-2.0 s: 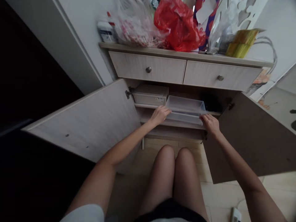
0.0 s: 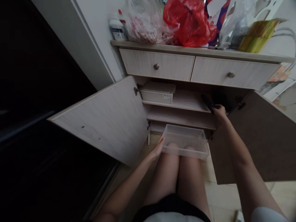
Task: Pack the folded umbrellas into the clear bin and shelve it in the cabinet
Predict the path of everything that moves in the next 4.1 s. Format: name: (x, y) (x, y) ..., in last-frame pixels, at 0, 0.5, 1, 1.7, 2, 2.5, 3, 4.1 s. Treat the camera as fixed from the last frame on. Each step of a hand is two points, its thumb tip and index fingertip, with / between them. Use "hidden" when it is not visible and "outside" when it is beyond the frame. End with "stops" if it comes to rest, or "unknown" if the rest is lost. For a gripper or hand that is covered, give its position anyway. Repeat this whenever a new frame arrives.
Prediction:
dark plaid folded umbrella: (209, 104) (187, 139) (184, 136) (183, 134) stops
navy blue folded umbrella: hidden hidden hidden (216, 101) (213, 103) (190, 138) (184, 138) (185, 140)
black plaid folded umbrella: hidden hidden hidden hidden (224, 101) (224, 101) (224, 101) (217, 104)
right hand: (212, 109)/(214, 106) (200, 139)/(197, 135) (196, 135)/(192, 131) (215, 109)/(218, 107) (215, 111)/(217, 111) (202, 142)/(199, 138) (196, 133)/(196, 129) (217, 107)/(218, 108)

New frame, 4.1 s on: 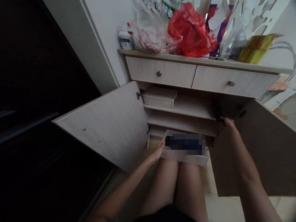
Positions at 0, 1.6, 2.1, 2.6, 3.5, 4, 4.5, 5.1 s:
clear plastic bin: (185, 149) hidden (184, 148) (185, 148) (202, 127) (201, 130) hidden hidden
white box casing: (160, 97) (160, 97) (164, 99) (172, 103) (162, 115) (178, 121) (185, 111) (185, 105)
black plaid folded umbrella: (218, 111) (184, 153) (184, 153) (184, 153) (184, 153) hidden hidden hidden
left hand: (165, 140)/(165, 136) (165, 113)/(165, 111) (170, 103)/(172, 100) (159, 98)/(157, 103) (142, 114)/(145, 118) (157, 119)/(158, 123) (166, 109)/(165, 114) (169, 108)/(164, 106)

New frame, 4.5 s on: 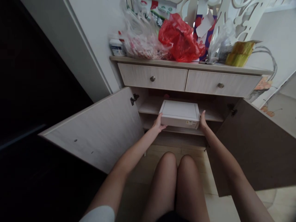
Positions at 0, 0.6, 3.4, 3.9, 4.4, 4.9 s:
white box casing: (180, 114) (180, 108) (181, 104) (181, 104) hidden hidden
left cabinet door: (101, 131) (101, 131) (114, 134) (150, 125) (156, 119) (155, 117)
right cabinet door: (252, 148) (252, 148) (246, 148) (215, 129) (210, 123) (210, 121)
left hand: (162, 113)/(161, 118) (165, 112)/(159, 110) (89, 149)/(90, 150) (161, 130)/(161, 129) (178, 114)/(178, 114) (179, 110)/(178, 112)

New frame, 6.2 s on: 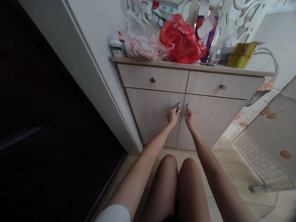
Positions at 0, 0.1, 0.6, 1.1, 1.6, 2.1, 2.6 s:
right cabinet door: (211, 122) (211, 122) (212, 124) (212, 124) (212, 124) (212, 123) (214, 128)
left hand: (179, 111)/(179, 112) (179, 111)/(179, 111) (176, 113)/(175, 110) (174, 122)/(174, 114) (174, 121)/(174, 113) (178, 112)/(178, 111) (172, 125)/(173, 125)
right hand: (187, 111)/(187, 114) (187, 111)/(187, 114) (191, 114)/(194, 109) (193, 126)/(193, 115) (192, 124)/(193, 113) (187, 114)/(189, 112) (195, 129)/(195, 129)

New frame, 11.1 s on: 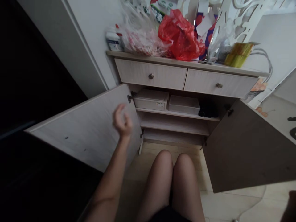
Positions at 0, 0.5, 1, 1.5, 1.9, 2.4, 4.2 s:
left cabinet door: (92, 129) (102, 134) (129, 133) (152, 121) (154, 117) stops
right cabinet door: (250, 147) (240, 142) (226, 136) (209, 129) (208, 123) (207, 119) (208, 121)
left hand: (125, 113)/(123, 104) (43, 142)/(72, 134) (117, 145)/(117, 138) (169, 121)/(170, 122) (175, 113)/(175, 113) (176, 109)/(176, 110) (166, 117)/(167, 129)

